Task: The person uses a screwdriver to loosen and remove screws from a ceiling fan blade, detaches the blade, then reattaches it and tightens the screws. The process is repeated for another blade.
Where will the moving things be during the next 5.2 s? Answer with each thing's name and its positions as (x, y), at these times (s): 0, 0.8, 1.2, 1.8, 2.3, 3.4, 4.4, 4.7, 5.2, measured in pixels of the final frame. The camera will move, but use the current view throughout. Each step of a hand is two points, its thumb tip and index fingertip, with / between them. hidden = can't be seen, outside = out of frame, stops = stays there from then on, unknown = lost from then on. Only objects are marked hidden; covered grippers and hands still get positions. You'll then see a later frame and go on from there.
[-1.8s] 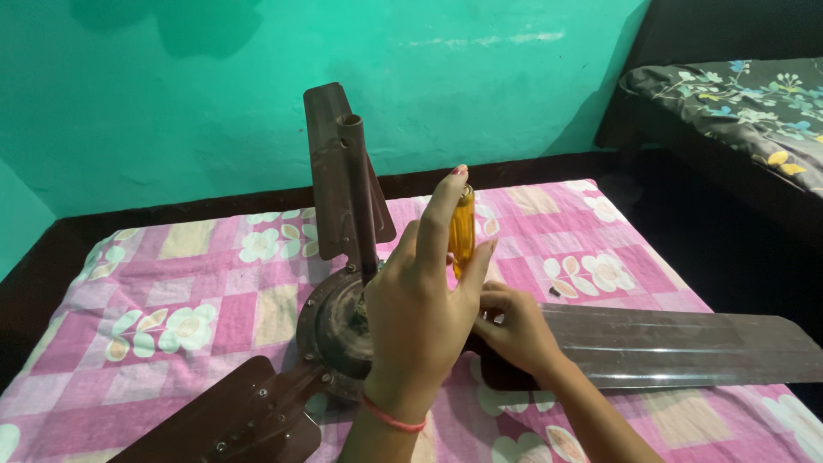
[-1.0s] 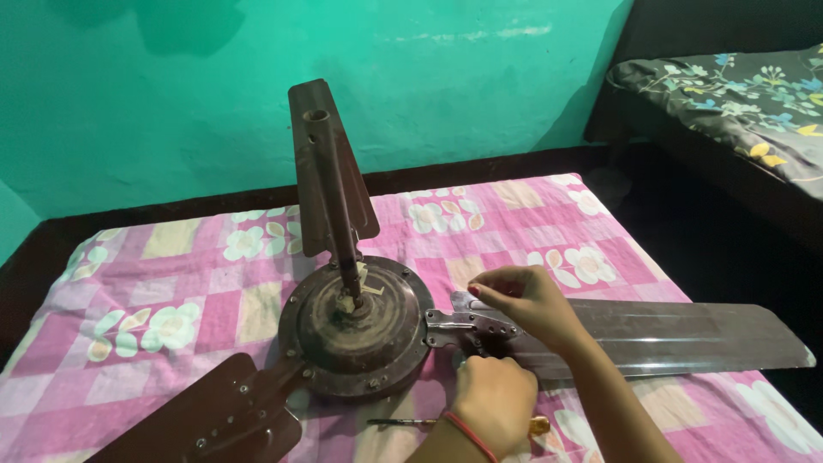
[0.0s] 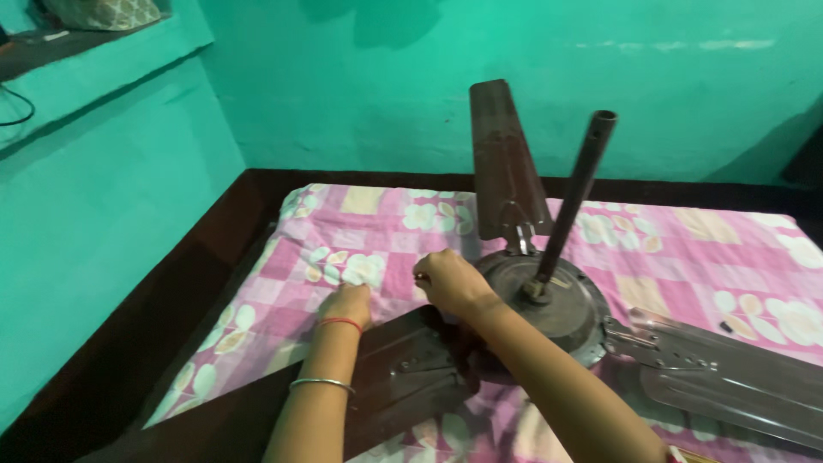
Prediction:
brown fan blade: (746, 383) (746, 383) (746, 383) (746, 383) (746, 383) (746, 383) (746, 383) (746, 383) outside
small dark screw: (727, 327) (727, 327) (729, 329) (731, 332) (698, 319) (428, 281) stops
left hand: (361, 314)/(363, 298) (368, 324)/(364, 301) (456, 265)/(441, 252) (711, 339)/(699, 325) (680, 335)/(673, 324) (379, 299)/(380, 294) (393, 313)/(384, 297) (396, 303)/(394, 296) (685, 320)/(701, 298)
right hand: (417, 281)/(416, 278) (450, 293)/(446, 281) (648, 317)/(642, 304) (732, 339)/(741, 330) (701, 320)/(702, 312) (430, 280)/(427, 276) (485, 316)/(477, 300) (735, 334)/(791, 313) outside

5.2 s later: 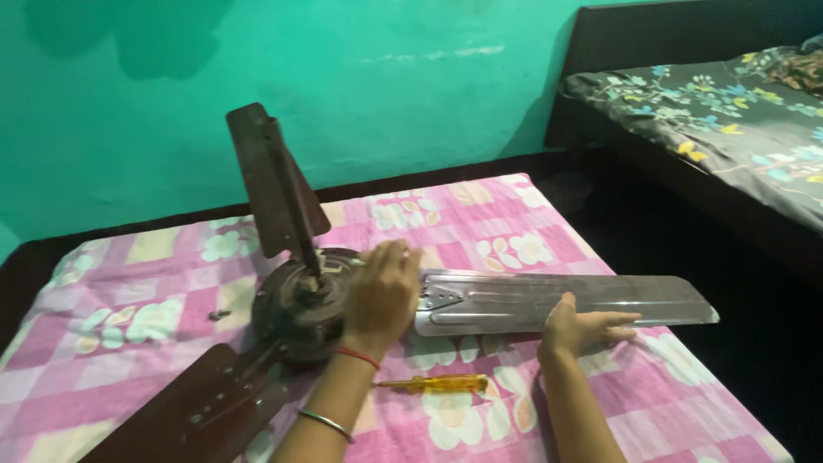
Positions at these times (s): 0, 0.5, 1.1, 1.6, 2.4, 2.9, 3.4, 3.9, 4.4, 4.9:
brown fan blade: (559, 302) (555, 308) (492, 243) (339, 164) outside outside outside outside outside outside
left hand: (410, 275)/(415, 253) (494, 288)/(471, 281) (435, 251)/(408, 246) (238, 223)/(214, 231) outside outside outside outside (50, 383)/(3, 358) (271, 310)/(236, 293)
right hand: (567, 301)/(640, 322) (551, 324)/(601, 333) (511, 261)/(519, 243) (365, 205)/(364, 170) outside outside (14, 379)/(17, 384) outside/(6, 414) (20, 420)/(12, 378) (282, 340)/(266, 334)

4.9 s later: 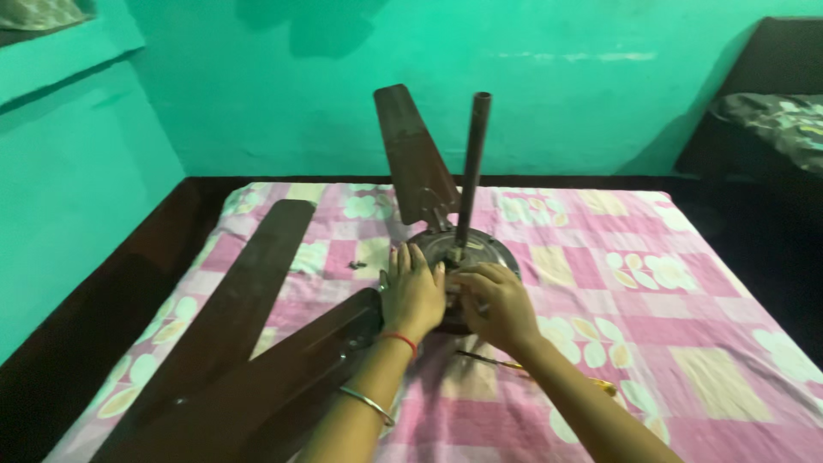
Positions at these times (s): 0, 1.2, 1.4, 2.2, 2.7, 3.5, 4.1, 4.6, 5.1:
left hand: (441, 264)/(411, 243) (445, 335)/(448, 315) (442, 337)/(446, 316) (431, 328)/(443, 307) (443, 334)/(449, 319) (446, 336)/(451, 323) (437, 333)/(442, 314) (440, 331)/(444, 319) (432, 328)/(439, 311)
right hand: (463, 288)/(453, 279) (505, 328)/(495, 304) (504, 330)/(496, 307) (502, 343)/(487, 316) (508, 330)/(500, 312) (524, 328)/(506, 306) (512, 332)/(494, 305) (513, 327)/(500, 303) (526, 331)/(507, 295)

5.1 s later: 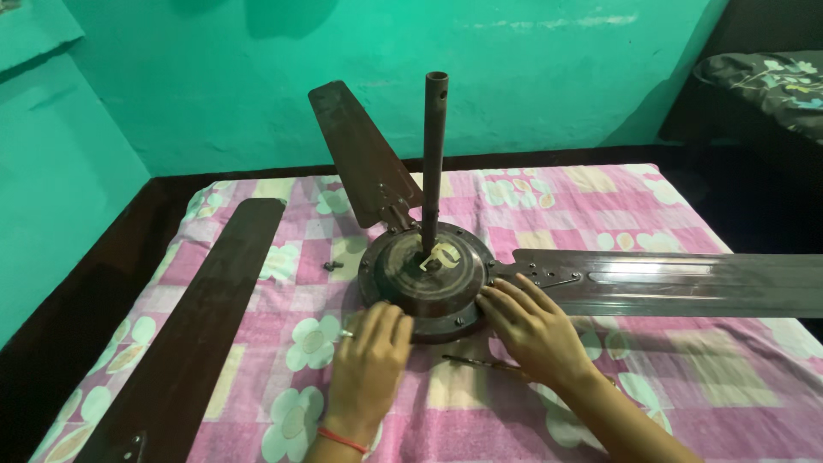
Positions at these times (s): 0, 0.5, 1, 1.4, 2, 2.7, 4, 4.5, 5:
yellow-handled screwdriver: (521, 373) (521, 373) (521, 373) (521, 373) (468, 352) (455, 332) (508, 197) (531, 182) (522, 184)
left hand: (398, 337)/(404, 318) (419, 345)/(425, 327) (424, 347)/(422, 329) (481, 386)/(489, 361) (431, 352)/(436, 341) (450, 355)/(444, 324) (501, 218)/(465, 141) (512, 212)/(495, 139) (508, 219)/(494, 143)
right hand: (501, 330)/(479, 294) (500, 330)/(479, 297) (493, 334)/(480, 302) (553, 285)/(543, 266) (475, 377)/(459, 337) (492, 336)/(495, 299) (498, 326)/(501, 266) (506, 311)/(504, 269) (507, 309)/(504, 266)

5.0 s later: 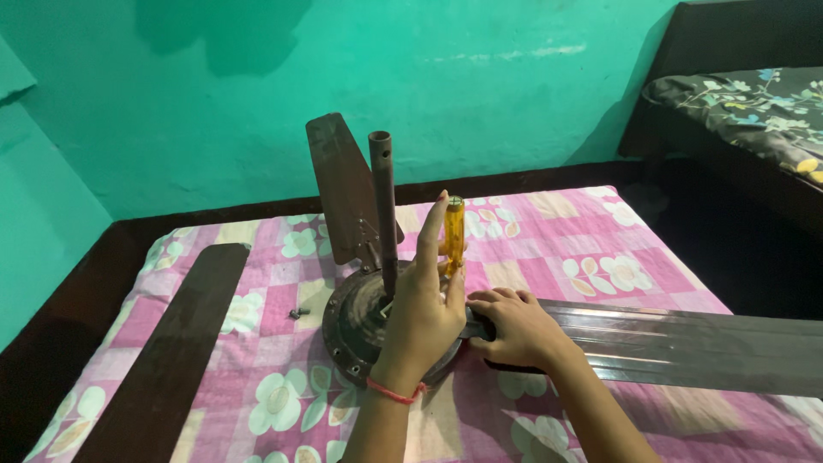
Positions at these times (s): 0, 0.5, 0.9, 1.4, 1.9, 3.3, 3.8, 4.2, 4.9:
yellow-handled screwdriver: (453, 257) (457, 260) (448, 255) (459, 256) (464, 255) (472, 263) (474, 259) (477, 266) (483, 268)
left hand: (461, 268)/(437, 196) (471, 268)/(456, 196) (465, 267)/(445, 194) (468, 269)/(449, 198) (475, 271)/(460, 202) (473, 273)/(461, 206) (477, 267)/(462, 203) (480, 269)/(467, 204) (490, 272)/(492, 209)

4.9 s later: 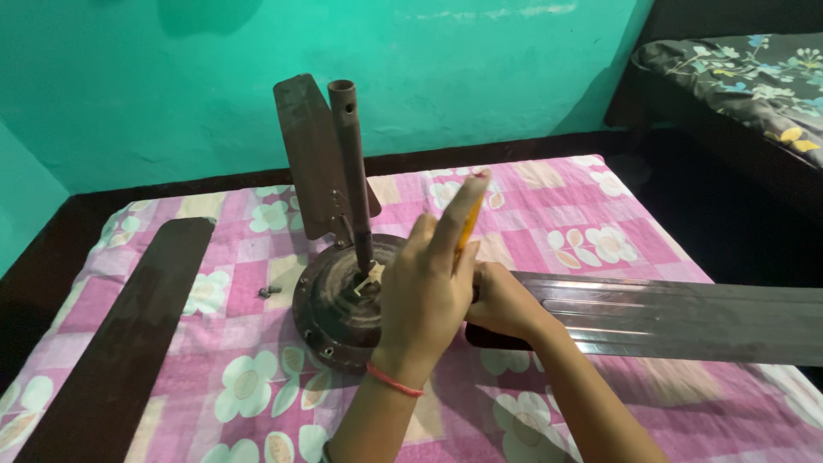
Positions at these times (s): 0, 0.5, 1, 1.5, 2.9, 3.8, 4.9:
yellow-handled screwdriver: (462, 238) (445, 237) (436, 236) (477, 243) (445, 225) (455, 221) (447, 223)
left hand: (473, 244)/(476, 174) (472, 232)/(451, 163) (463, 228)/(438, 165) (496, 238)/(492, 180) (473, 214)/(461, 152) (469, 211)/(473, 149) (466, 223)/(463, 153)
right hand: (454, 308)/(449, 292) (449, 312)/(445, 297) (446, 314)/(443, 301) (455, 306)/(456, 289) (443, 316)/(440, 304) (443, 314)/(440, 304) (491, 367)/(468, 272)

